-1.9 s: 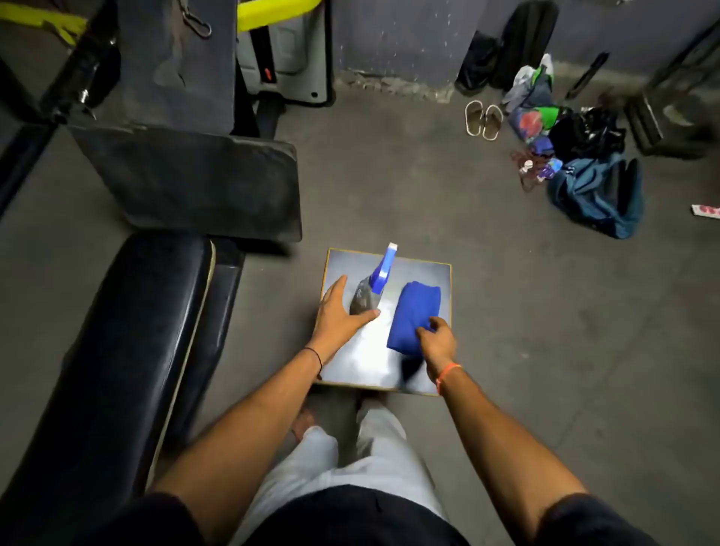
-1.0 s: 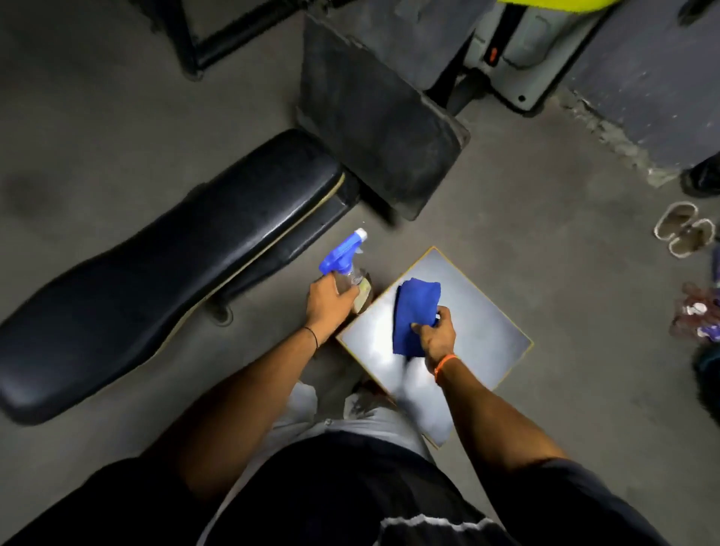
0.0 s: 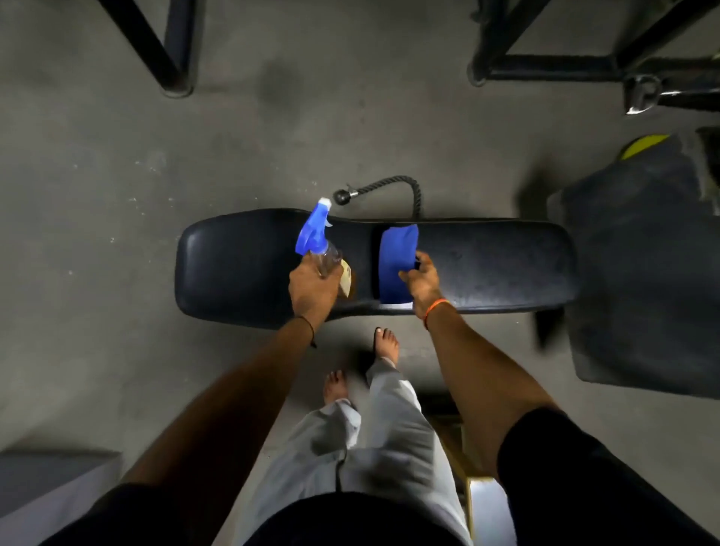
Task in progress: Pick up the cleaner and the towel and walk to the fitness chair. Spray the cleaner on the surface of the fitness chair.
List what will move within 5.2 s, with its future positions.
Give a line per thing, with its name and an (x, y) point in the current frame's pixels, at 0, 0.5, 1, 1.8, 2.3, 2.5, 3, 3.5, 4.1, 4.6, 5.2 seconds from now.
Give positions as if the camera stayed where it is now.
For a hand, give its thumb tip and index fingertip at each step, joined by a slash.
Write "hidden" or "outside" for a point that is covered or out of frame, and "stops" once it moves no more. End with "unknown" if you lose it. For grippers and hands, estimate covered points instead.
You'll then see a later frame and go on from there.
clear spray bottle with blue trigger: (326, 257) (331, 248) (345, 246) (365, 278) (379, 344) (389, 352) (395, 331) (377, 352) (350, 308) (330, 337) (287, 298)
left hand: (341, 266)/(330, 263) (342, 254)/(341, 258) (362, 263)/(344, 250) (316, 303)/(303, 275) (324, 301)/(311, 252) (330, 302)/(319, 252) (328, 303)/(318, 252) (297, 307)/(270, 259) (270, 306)/(239, 261) (236, 307)/(206, 267) (235, 304)/(184, 282)
right hand: (404, 282)/(407, 259) (389, 278)/(388, 262) (377, 259)/(373, 225) (361, 254)/(363, 239) (362, 311)/(363, 317) (369, 311)/(370, 319) (376, 290)/(379, 298) (343, 323)/(351, 333) (329, 266)/(333, 272) (287, 316)/(303, 324) (242, 271)/(253, 282)

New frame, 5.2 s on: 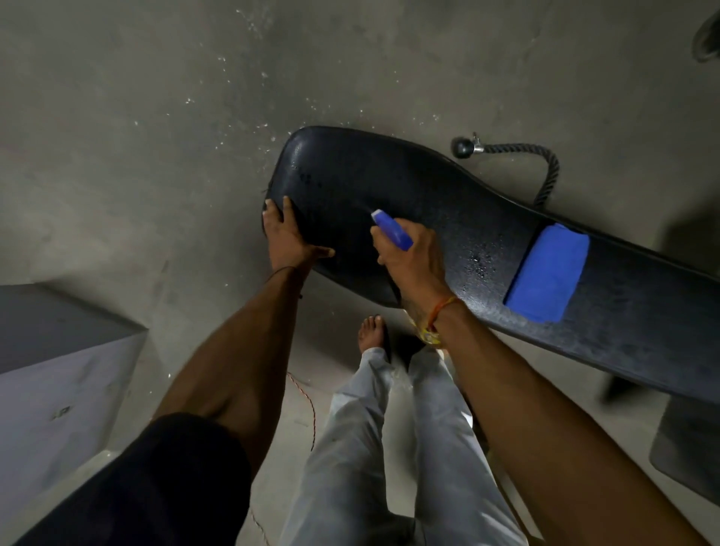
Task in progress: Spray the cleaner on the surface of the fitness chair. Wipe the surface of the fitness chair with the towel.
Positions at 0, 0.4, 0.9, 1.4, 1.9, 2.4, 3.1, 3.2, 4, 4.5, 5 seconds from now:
clear spray bottle with blue trigger: (414, 281) (446, 311) (475, 331) (653, 341) (677, 313) (671, 322) stops
folded blue towel: (548, 274) (548, 274) (548, 274) (548, 274) (548, 274) (548, 274) (548, 274) (548, 274) (528, 296) (527, 286) (514, 289)
left hand: (332, 253)/(280, 201) (329, 253)/(280, 199) (374, 268)/(369, 228) (467, 293)/(469, 236) (472, 298)/(478, 231) (472, 297)/(479, 231) (472, 296)/(478, 231) (475, 294)/(478, 230) (477, 255)/(478, 214) stops
right hand: (375, 227)/(381, 245) (420, 257)/(419, 268) (454, 294)/(458, 298) (704, 306)/(715, 312) (711, 291)/outside (654, 315)/(706, 310) (577, 359)/(601, 348) (550, 347)/(567, 339) (518, 288)/(545, 260) (518, 274)/(546, 249) (502, 277)/(528, 250)

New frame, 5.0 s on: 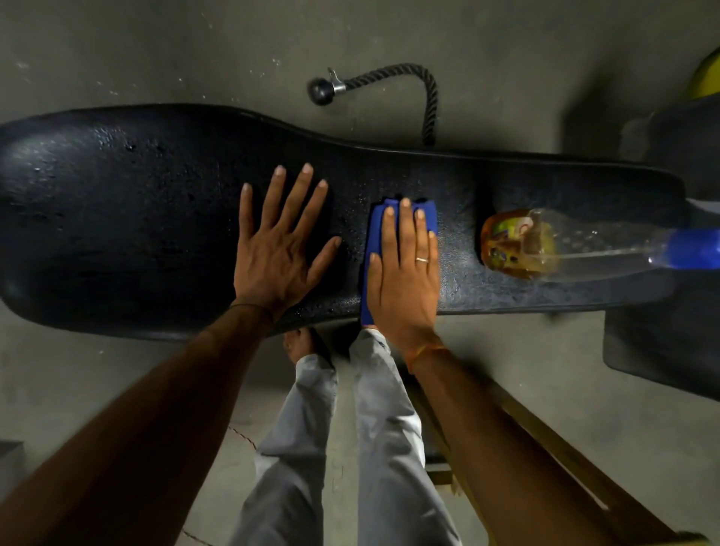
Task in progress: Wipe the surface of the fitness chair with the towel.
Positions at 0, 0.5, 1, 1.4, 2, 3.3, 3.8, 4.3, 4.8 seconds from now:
folded blue towel: (401, 261) (390, 224) (371, 233) (357, 183) (326, 237) (267, 161) (232, 181) (203, 223) (203, 265)
left hand: (332, 238)/(315, 182) (330, 236)/(315, 182) (301, 237)/(290, 182) (299, 236)/(289, 183) (237, 237)/(217, 181) (233, 234)/(217, 181) (128, 245)/(98, 189) (124, 246)/(92, 189) (115, 243)/(90, 185)
right hand: (378, 254)/(397, 208) (368, 217)/(388, 171) (350, 226)/(366, 179) (337, 174)/(355, 129) (302, 230)/(317, 182) (237, 157)/(244, 105) (205, 182)/(205, 127) (178, 228)/(172, 173) (176, 269)/(176, 220)

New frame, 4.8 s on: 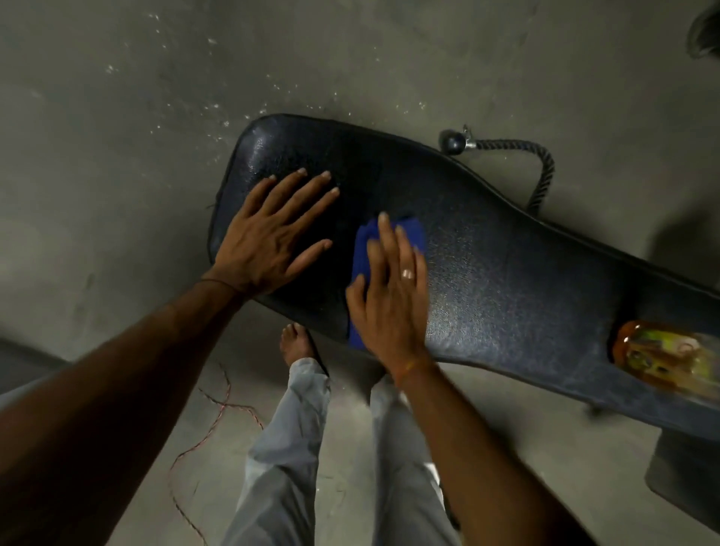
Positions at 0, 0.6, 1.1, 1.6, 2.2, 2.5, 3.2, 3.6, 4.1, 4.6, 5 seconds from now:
folded blue towel: (387, 281) (371, 219) (344, 240) (320, 242) (308, 202) (298, 209) (270, 253) (265, 183) (253, 183) (256, 160) (242, 257)
left hand: (326, 239)/(329, 185) (306, 217)/(299, 164) (292, 217)/(293, 168) (277, 209)/(271, 161) (267, 209)/(261, 159) (252, 203)/(255, 161) (306, 260)/(286, 210) (305, 200)/(284, 144) (290, 194)/(259, 141) (296, 177)/(263, 121) (265, 262)/(255, 221)
right hand: (365, 277)/(378, 235) (347, 202)/(364, 153) (320, 227)/(336, 178) (295, 230)/(309, 181) (280, 188)/(291, 139) (265, 201)/(282, 153) (353, 220)/(365, 173) (359, 218)/(367, 173) stops

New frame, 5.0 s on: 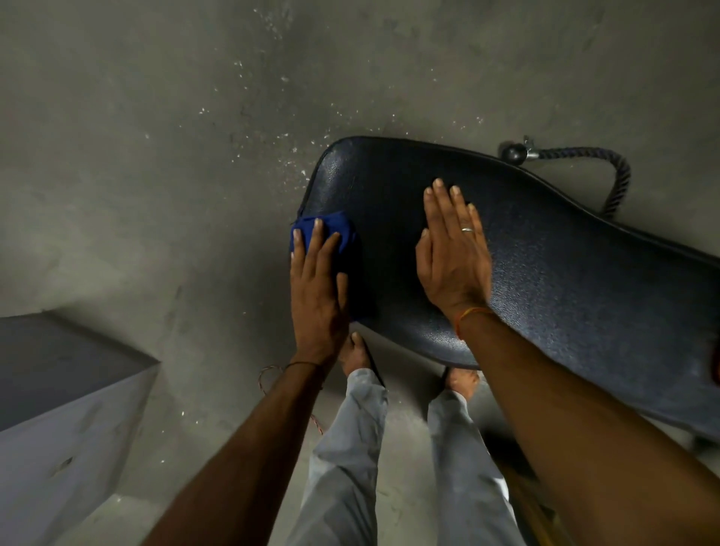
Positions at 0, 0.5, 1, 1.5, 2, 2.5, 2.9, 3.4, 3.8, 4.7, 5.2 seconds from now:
folded blue towel: (322, 265) (323, 252) (346, 227) (329, 218) (333, 214) (342, 210) (356, 248) (391, 248) (421, 259) (481, 198) (513, 223)
left hand: (343, 269)/(333, 233) (344, 258)/(328, 216) (322, 216)/(315, 188) (375, 217)/(369, 174) (364, 207)/(357, 164) (373, 201)/(369, 156) (389, 251)/(391, 205) (424, 258)/(430, 210) (455, 269)/(455, 220) (515, 199)/(507, 153) (548, 228)/(545, 180)
right hand: (429, 230)/(435, 189) (431, 231)/(438, 191) (431, 231)/(437, 190) (432, 230)/(437, 190) (431, 230)/(436, 189) (438, 228)/(455, 186) (449, 228)/(470, 188) (489, 238)/(516, 198) (499, 237)/(529, 198) (552, 250)/(574, 214) (597, 280)/(615, 245)

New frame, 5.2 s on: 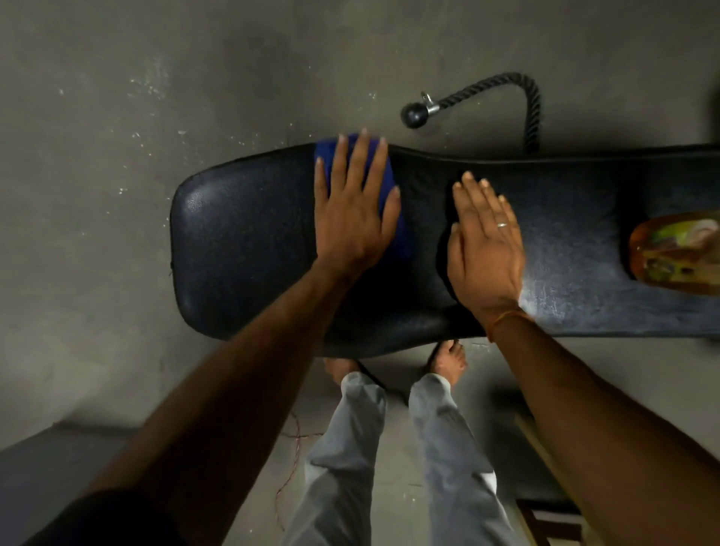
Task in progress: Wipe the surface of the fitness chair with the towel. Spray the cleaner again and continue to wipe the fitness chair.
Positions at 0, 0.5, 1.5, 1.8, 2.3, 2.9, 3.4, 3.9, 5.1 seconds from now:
clear spray bottle with blue trigger: (681, 252) (681, 252) (681, 252) (681, 252) (681, 252) (649, 305) (518, 372) (523, 371) (589, 401)
folded blue towel: (361, 198) (406, 206) (487, 274) (501, 234) (483, 252) (481, 245) (483, 250) (486, 251) (498, 220)
left hand: (393, 190)/(373, 144) (440, 209)/(427, 159) (507, 278)/(499, 226) (529, 230)/(516, 176) (511, 261)/(514, 201) (514, 289)/(539, 205) (517, 291)/(541, 207) (516, 289)/(531, 189) (607, 311)/(643, 204)
right hand: (461, 222)/(465, 181) (490, 226)/(488, 182) (564, 257)/(533, 213) (601, 313)/(578, 262) outside outside (634, 379)/(610, 397) (676, 367)/(639, 383) outside

